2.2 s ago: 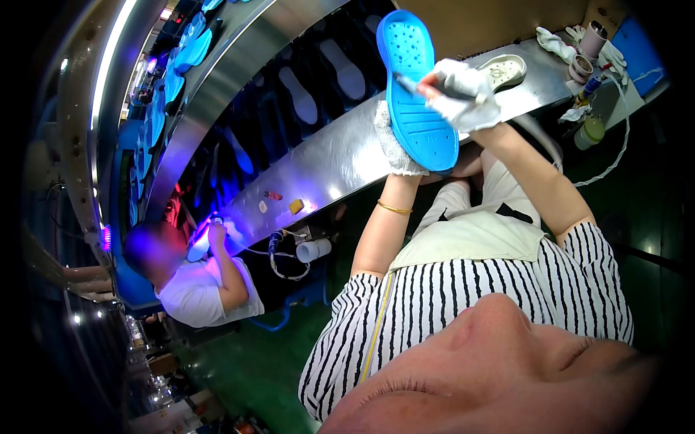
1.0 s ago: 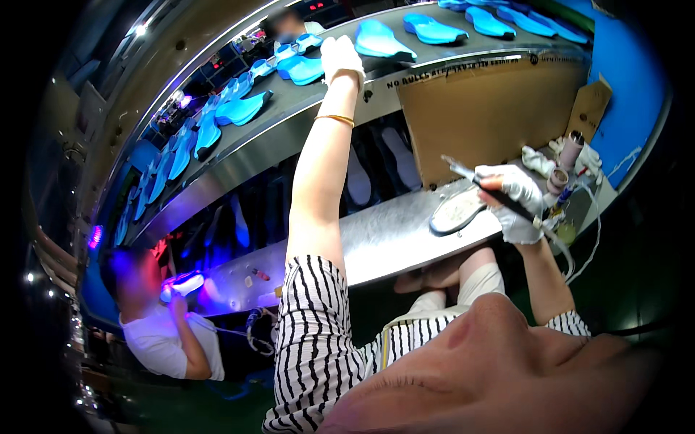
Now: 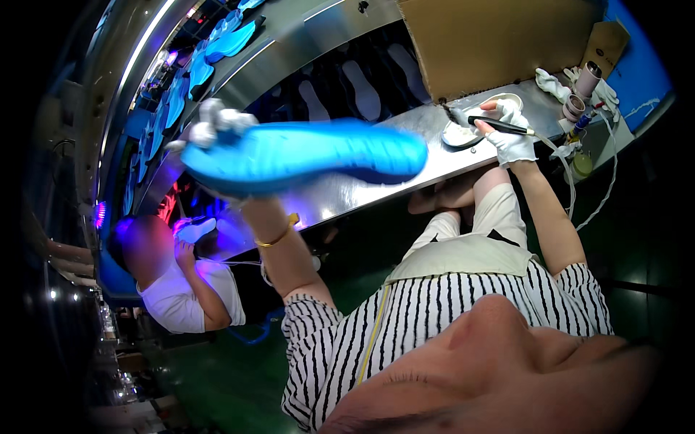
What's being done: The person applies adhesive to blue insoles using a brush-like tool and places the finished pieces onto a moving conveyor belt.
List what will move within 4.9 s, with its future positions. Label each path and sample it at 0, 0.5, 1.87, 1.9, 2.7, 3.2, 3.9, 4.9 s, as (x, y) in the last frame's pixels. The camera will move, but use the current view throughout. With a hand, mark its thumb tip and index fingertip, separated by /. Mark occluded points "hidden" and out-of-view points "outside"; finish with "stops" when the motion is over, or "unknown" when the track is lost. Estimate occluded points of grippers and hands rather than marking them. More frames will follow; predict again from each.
black glue brush with hose: (491, 123) (451, 142) (458, 186) (458, 184) (446, 172) (450, 167) (444, 152) (460, 107)
blue shoe insole: (304, 154) (412, 184) (422, 173) (420, 171) (345, 127) (398, 113) (396, 122) (429, 163)
left hand: (169, 151)/(203, 148) (353, 159)/(391, 136) (389, 167)/(426, 157) (388, 166)/(425, 155) (316, 161)/(368, 99) (362, 125)/(407, 104) (389, 91)/(402, 101) (399, 140)/(426, 135)
right hand: (477, 124)/(483, 109) (438, 145)/(439, 130) (448, 190)/(449, 182) (447, 192)/(449, 184) (435, 182)/(435, 174) (448, 186)/(441, 176) (437, 166)/(431, 161) (442, 108)/(450, 100)

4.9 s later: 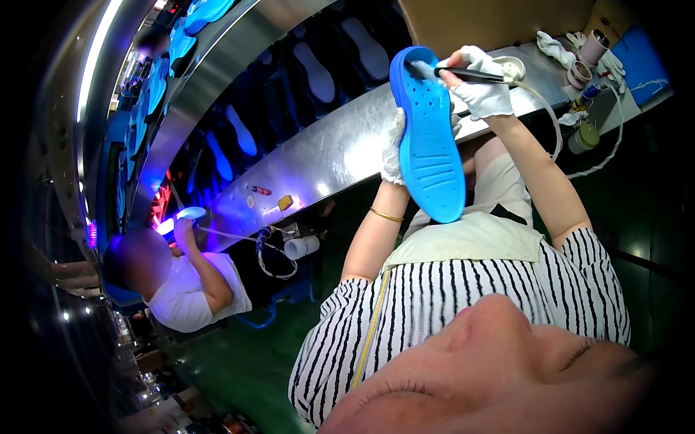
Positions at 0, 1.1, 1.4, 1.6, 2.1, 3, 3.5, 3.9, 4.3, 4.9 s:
black glue brush with hose: (462, 74) (447, 153) (458, 98) (452, 132) (455, 122) (441, 128) (448, 114) (471, 102) (443, 135) (443, 78)
blue shoe insole: (428, 136) (390, 110) (400, 92) (396, 81) (376, 72) (398, 65) (440, 81) (439, 95) (386, 66) (395, 80)
left hand: (391, 110)/(422, 102) (340, 96)/(380, 75) (349, 116)/(394, 85) (350, 105)/(394, 73) (335, 101)/(375, 57) (345, 66)/(393, 54) (406, 61)/(425, 74) (415, 68)/(432, 81) (341, 78)/(392, 56) (353, 103)/(395, 77)
right hand: (440, 75)/(449, 66) (435, 165)/(432, 152) (443, 103)/(444, 96) (438, 143)/(438, 131) (437, 128)/(434, 121) (430, 139)/(428, 133) (444, 132)/(437, 125) (470, 122)/(464, 116) (421, 147)/(421, 140) (419, 75)/(421, 73)

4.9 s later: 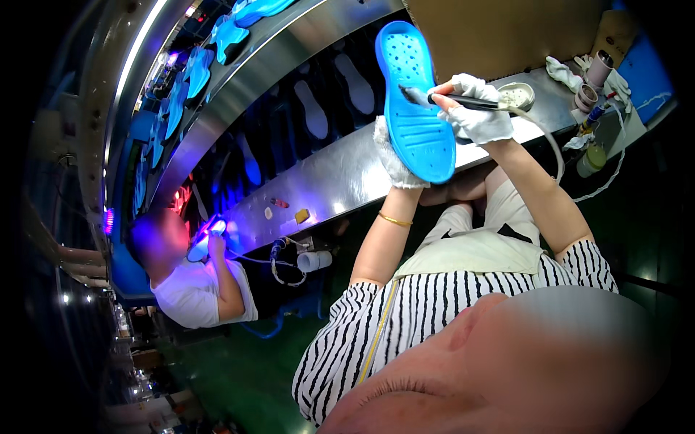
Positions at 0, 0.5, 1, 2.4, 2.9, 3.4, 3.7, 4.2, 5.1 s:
black glue brush with hose: (456, 101) (451, 70) (529, 86) (390, 171) (428, 121) (424, 161) (432, 186) (458, 176) (447, 167)
blue shoe insole: (414, 103) (421, 102) outside hidden hidden hidden hidden hidden hidden
blue shoe insole: (264, 8) (264, 8) (264, 8) (399, 208) (404, 187) (417, 176) (412, 176) (407, 166) (336, 124)
left hand: (375, 122)/(414, 100) (380, 113)/(430, 95) outside (369, 152)/(396, 154) (346, 156)/(386, 130) (362, 147)/(400, 124) (356, 147)/(391, 126) (370, 167)/(407, 148) (312, 149)/(359, 90)
right hand: (435, 98)/(436, 97) (443, 71)/(440, 61) (522, 89)/(525, 73) (378, 191)/(322, 115) (409, 126)/(412, 117) (414, 162)/(407, 130) (424, 189)/(416, 171) (445, 184)/(443, 175) (445, 172)/(443, 166)

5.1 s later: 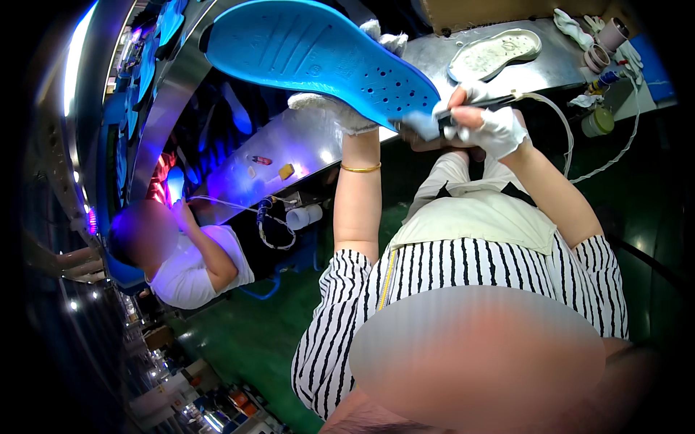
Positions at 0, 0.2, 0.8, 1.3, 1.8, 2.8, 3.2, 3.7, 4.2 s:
black glue brush with hose: (456, 112) (458, 104) (455, 102) (453, 73) (477, 61) (453, 87) (446, 114) (463, 82) (455, 105)
blue shoe insole: (324, 63) (344, 47) (406, 61) (398, 62) (354, 92) (417, 97) (401, 86) (412, 63) (377, 44)
left hand: (295, 95)/(349, 24) (297, 99)/(375, 16) (383, 19)/(411, 23) (382, 17)/(406, 22) (321, 67)/(374, 60) (365, 77)/(401, 57) (349, 68)/(382, 47) (367, 82)/(415, 56) (337, 76)/(380, 28)
right hand: (455, 117)/(451, 110) (452, 119)/(450, 108) (448, 123)/(442, 113) (450, 90)/(444, 85) (459, 70)/(461, 59) (440, 96)/(441, 86) (436, 118)/(438, 108) (451, 87)/(452, 82) (436, 112)/(436, 103)

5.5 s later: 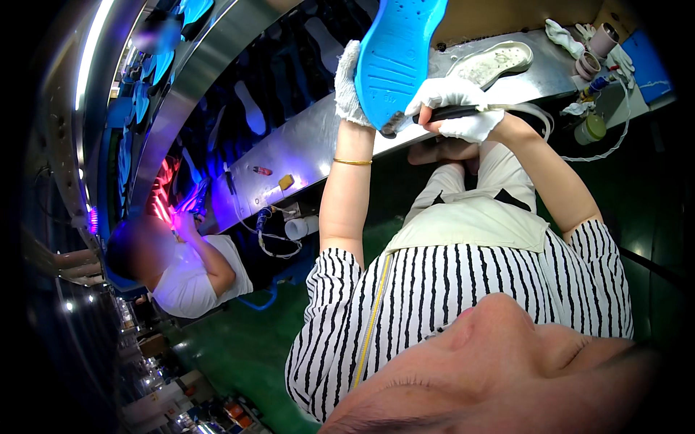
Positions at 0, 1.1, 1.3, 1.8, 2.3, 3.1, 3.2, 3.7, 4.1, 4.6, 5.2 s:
black glue brush with hose: (437, 116) (456, 97) (444, 127) (447, 86) (463, 17) (472, 30) (448, 37) (517, 63) (494, 70) (502, 79) (468, 89)
blue shoe insole: (396, 49) (417, 67) (390, 59) (398, 70) (420, 77) (408, 66) (407, 66) outside outside hidden hidden
blue shoe insole: hidden hidden hidden hidden hidden hidden outside outside outside (245, 72) (417, 167)
left hand: (346, 46)/(384, 41) (372, 54)/(408, 55) (349, 68)/(395, 50) (360, 83)/(400, 61) (374, 82)/(415, 69) (364, 72)/(409, 60) (352, 69)/(402, 53) outside outside (130, 80)/(130, 85) (347, 116)/(413, 86)
right hand: (432, 126)/(428, 121) (446, 109)/(446, 104) (427, 146)/(426, 134) (418, 92)/(422, 90) (437, 13)/(438, 10) (456, 37)/(450, 23) (436, 52)/(432, 36) (508, 70)/(513, 54) (482, 78)/(485, 65) (484, 82)/(487, 70) (447, 90)/(455, 82)

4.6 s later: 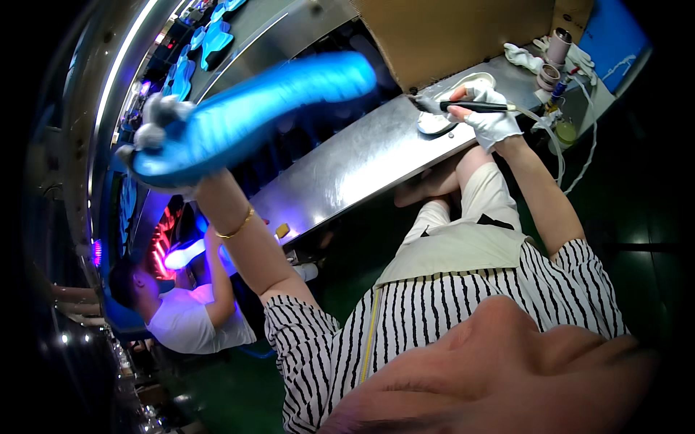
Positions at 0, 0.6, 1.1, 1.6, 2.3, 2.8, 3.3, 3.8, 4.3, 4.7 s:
black glue brush with hose: (465, 106) (434, 119) (427, 142) (441, 179) (436, 156) (430, 146) (429, 148) (425, 146) (425, 127) (439, 109)
blue shoe insole: (255, 117) (399, 191) (409, 180) (407, 178) (372, 121) (323, 115) (367, 102) (378, 119) (374, 114) (335, 150)
left hand: (157, 113)/(160, 117) (338, 156)/(392, 126) (360, 153)/(395, 128) (357, 151)/(398, 132) (342, 139)/(389, 106) (297, 157)/(342, 89) (334, 124)/(381, 87) (373, 88)/(389, 92) (365, 84)/(381, 94) (307, 128)/(336, 112)
right hand: (449, 112)/(451, 101) (417, 123)/(422, 115) (415, 150)/(416, 138) (429, 186)/(429, 177) (428, 163)/(426, 154) (422, 150)/(422, 143) (426, 163)/(421, 154) (424, 161)/(417, 156) (425, 140)/(422, 136) (431, 119)/(435, 110)

